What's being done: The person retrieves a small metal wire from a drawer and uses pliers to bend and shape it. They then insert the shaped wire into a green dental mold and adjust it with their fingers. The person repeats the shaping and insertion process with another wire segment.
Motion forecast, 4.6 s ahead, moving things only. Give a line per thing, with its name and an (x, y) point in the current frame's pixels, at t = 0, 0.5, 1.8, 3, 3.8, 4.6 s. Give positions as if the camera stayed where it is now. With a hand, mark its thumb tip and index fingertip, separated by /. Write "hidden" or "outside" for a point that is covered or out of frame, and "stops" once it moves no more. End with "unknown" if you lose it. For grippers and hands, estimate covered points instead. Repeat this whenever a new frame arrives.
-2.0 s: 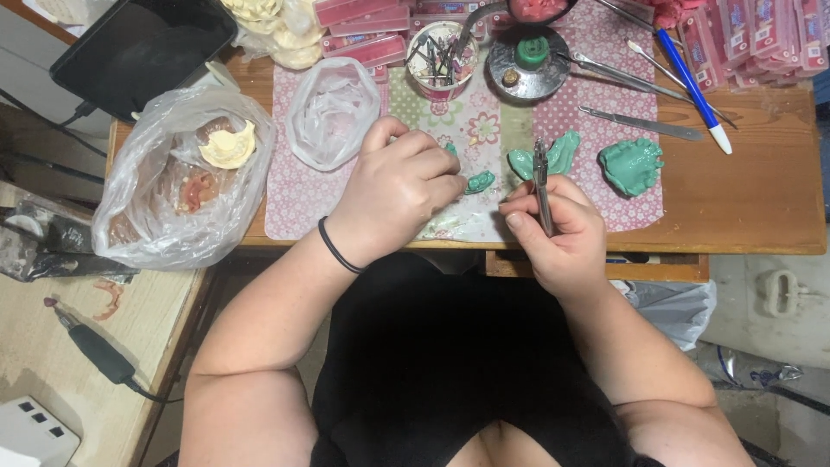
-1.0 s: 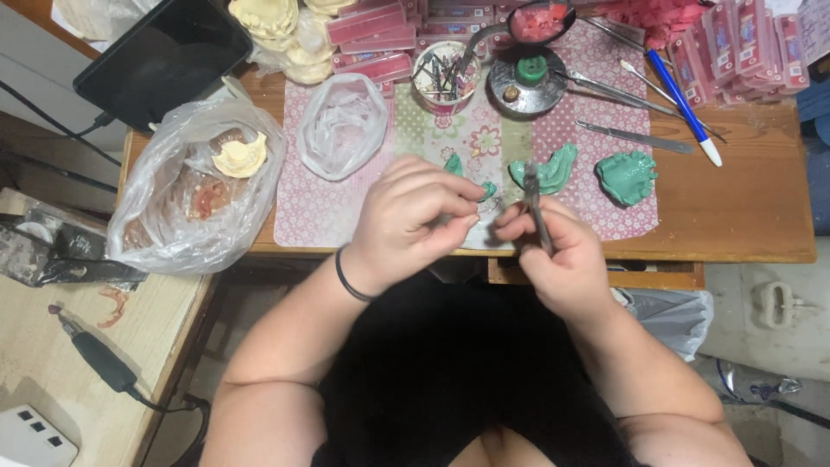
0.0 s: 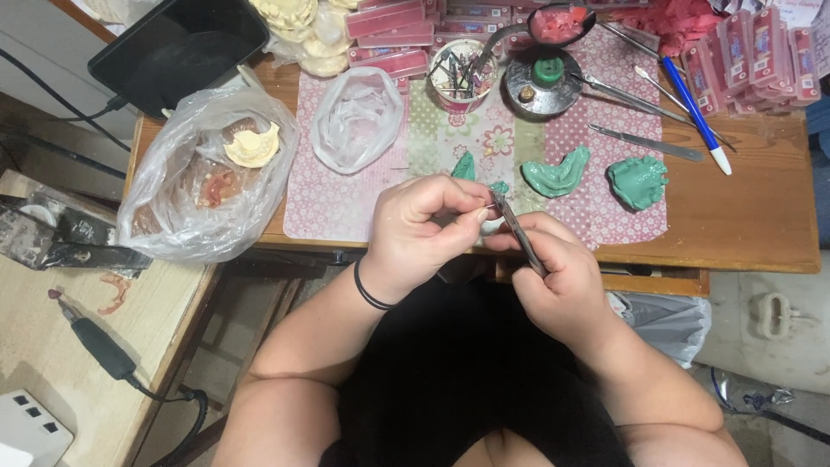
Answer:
steel pliers: (516, 231) (516, 230) (517, 245) (515, 244) (555, 223) (598, 220)
small metal wire: (490, 206) (490, 205) (494, 217) (487, 217) (487, 213) (492, 234)
left hand: (486, 211)/(479, 210) (487, 211)/(480, 209) (494, 227)/(498, 210) (483, 216)/(485, 221) (480, 206)/(484, 207) (493, 227)/(477, 227)
right hand: (523, 266)/(490, 243) (526, 261)/(490, 244) (521, 268)/(497, 279) (519, 262)/(492, 267) (554, 232)/(568, 232) (498, 236)/(500, 231)

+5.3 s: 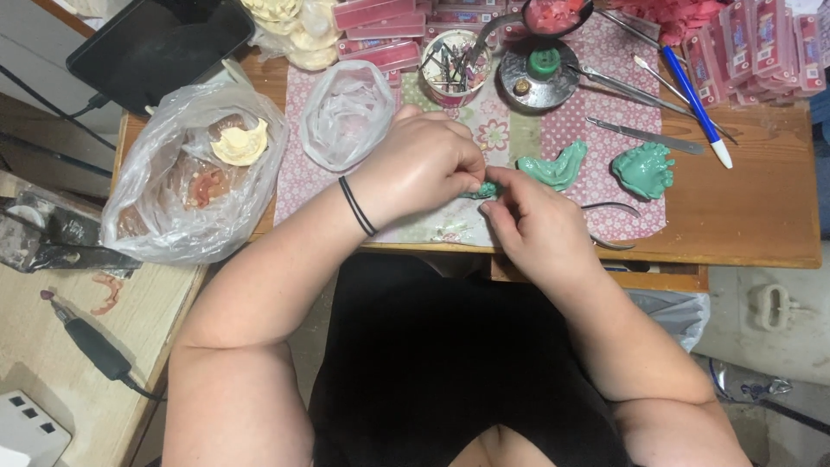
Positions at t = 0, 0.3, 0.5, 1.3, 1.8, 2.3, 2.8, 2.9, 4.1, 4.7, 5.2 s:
small metal wire: (482, 184) (481, 186) (480, 185) (475, 188) (474, 188) (474, 188) (474, 188) (475, 188) (481, 187) (516, 199) (521, 223)
small green dental mold: (484, 191) (483, 192) (481, 191) (472, 191) (471, 192) (471, 192) (472, 192) (473, 192) (482, 192) (471, 181) (461, 173)
left hand: (482, 187)/(470, 183) (480, 187)/(468, 183) (477, 183)/(466, 183) (464, 214)/(469, 182) (466, 209)/(469, 183) (465, 207)/(467, 183) (467, 205)/(465, 185) (468, 204)/(466, 184) (472, 181)/(464, 187) (506, 186)/(516, 185) (518, 218)/(522, 213)
right hand: (488, 206)/(490, 173) (488, 202)/(488, 178) (486, 200)/(488, 179) (489, 199)/(490, 184) (487, 199)/(489, 184) (484, 199)/(487, 185) (485, 198)/(487, 186) (485, 199)/(486, 187) (487, 201)/(488, 182) (523, 215)/(522, 211) (519, 227)/(527, 227)

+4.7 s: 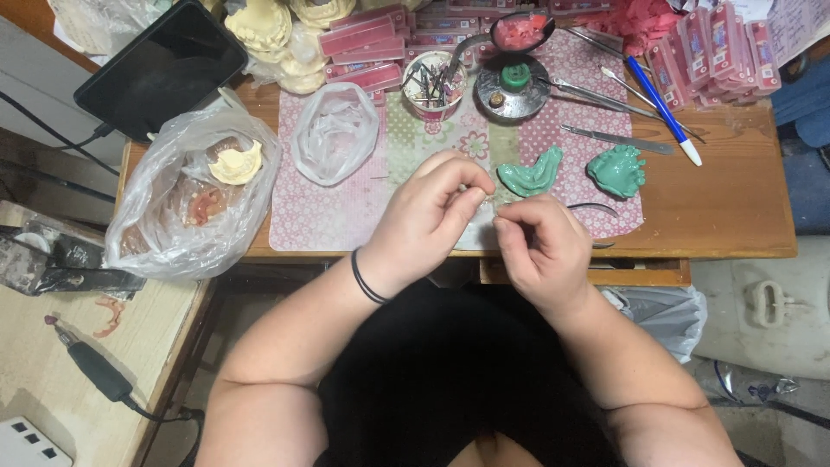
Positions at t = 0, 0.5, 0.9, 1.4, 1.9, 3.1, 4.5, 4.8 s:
small metal wire: (490, 200) (498, 223) (473, 217) hidden hidden (557, 276) (561, 270) (543, 265)
wooden drawer: (599, 274) (599, 274) (577, 275) (581, 315) stops
red-handled wire cutters: hidden hidden hidden (602, 282) (602, 281) (589, 300) (590, 291) (614, 275)
left hand: (480, 188)/(489, 187) (496, 219)/(499, 214) (463, 214)/(468, 233) (504, 269)/(503, 289) (535, 301)/(533, 306) (549, 281)/(545, 286) (556, 273)/(546, 278) (593, 265)/(579, 264)
right hand: (498, 215)/(498, 212) (496, 226)/(503, 226) (603, 271)/(604, 267) (613, 315)/(628, 326) (610, 320)/(633, 307) (593, 347)/(571, 326) (596, 335)/(605, 299) (591, 302)/(590, 258)

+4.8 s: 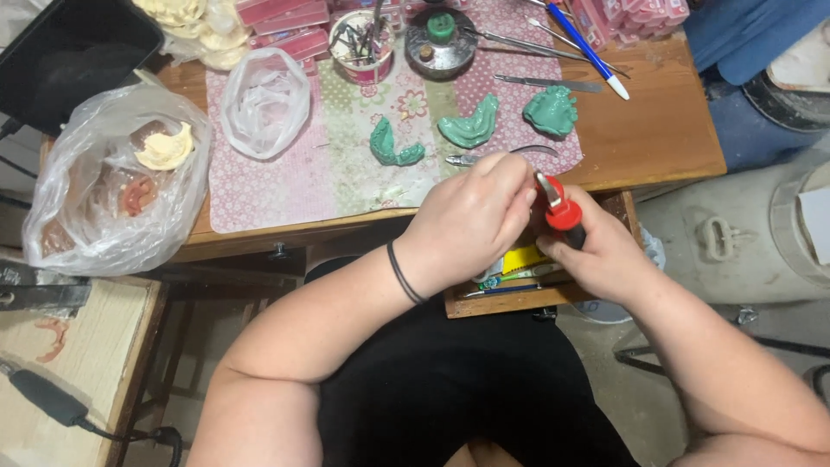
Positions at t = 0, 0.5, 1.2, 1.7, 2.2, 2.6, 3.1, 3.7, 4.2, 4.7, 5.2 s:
steel pliers: (486, 156) (486, 156) (486, 156) (498, 161) (544, 114) (454, 165) (449, 163) (458, 155) (450, 155) stops
small metal wire: (485, 197) (458, 195) (422, 192) (432, 173) (427, 146) (426, 149) (425, 147) (429, 147) (420, 142) (417, 140) (424, 141)
wooden drawer: (534, 265) (534, 265) (530, 241) (482, 153) stops
red-handled wire cutters: (563, 213) (557, 225) (546, 218) hidden hidden hidden hidden hidden hidden hidden hidden
left hand: (531, 189)/(520, 194) (517, 200)/(513, 201) (416, 194)/(406, 212) (426, 176)/(420, 194) (421, 146)/(421, 165) (407, 137)/(413, 159) (410, 133)/(411, 160) (410, 151)/(427, 144) (407, 133)/(412, 142) (397, 131)/(402, 141) (411, 139)/(413, 139)
right hand: (545, 242)/(538, 199) (538, 248)/(542, 225) (559, 284)/(574, 223) (516, 179)/(515, 167) (538, 159)/(516, 149) (454, 171)/(444, 178) (448, 161)/(444, 172) (457, 145)/(449, 172) (460, 145)/(452, 169) (449, 157)/(444, 177) (459, 158)/(453, 178)

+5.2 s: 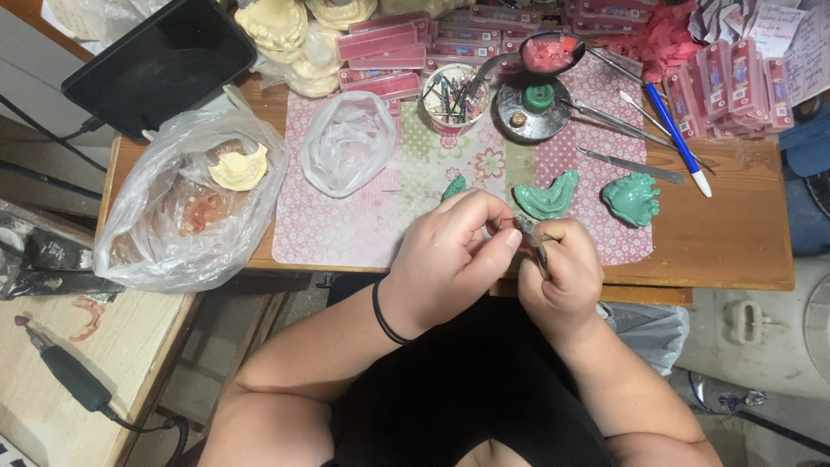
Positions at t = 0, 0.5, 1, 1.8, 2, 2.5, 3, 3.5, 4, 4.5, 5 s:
steel pliers: (534, 243) (530, 242) (538, 256) (545, 290) (547, 297) (548, 306) (546, 328) (562, 283) (701, 216) stops
small metal wire: (511, 221) (507, 225) (512, 224) (529, 270) (531, 272) (535, 279) (536, 297) (542, 256) (538, 223) (521, 210) (504, 182)
left hand: (507, 229)/(508, 227) (498, 213)/(508, 224) (501, 218)/(516, 231) (527, 259)/(537, 274) (527, 263)/(534, 282) (535, 268)/(538, 286) (540, 289)/(546, 305) (535, 247)/(532, 251) (532, 221)/(535, 217) (515, 211)/(520, 209) (488, 191)/(492, 182)
right hand: (536, 236)/(527, 255) (539, 240)/(527, 254) (535, 270)/(515, 280) (540, 327)/(567, 345) (547, 330)/(574, 351) (555, 337)/(577, 356) (564, 347)/(582, 367) (553, 322)/(525, 314) (700, 237)/(709, 234) (521, 220)/(525, 208) (519, 175)/(531, 149)

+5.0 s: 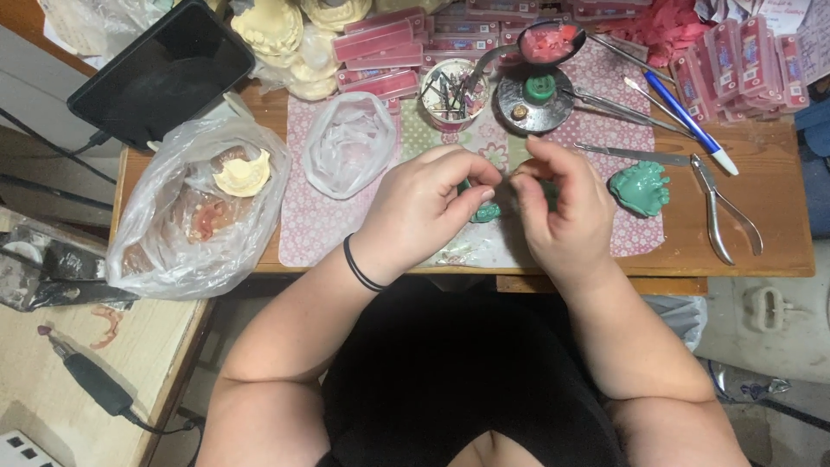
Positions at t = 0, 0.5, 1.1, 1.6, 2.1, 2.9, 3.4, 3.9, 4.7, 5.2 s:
small metal wire: (506, 180) (499, 192) (500, 220) (479, 223) (478, 221) (480, 213) stops
left hand: (490, 190)/(493, 181) (489, 188)/(490, 182) (498, 210)/(497, 208) (471, 228)/(472, 202) (476, 218)/(472, 209) (477, 215)/(470, 210) (471, 216)/(470, 207) (471, 214)/(470, 208) (476, 214)/(466, 205) (480, 215)/(468, 206)
right hand: (521, 172)/(532, 146) (495, 200)/(509, 186) (506, 225)/(504, 222) (489, 228)/(494, 229) (493, 226)/(496, 231) (493, 214)/(484, 199) (491, 216)/(486, 205) stops

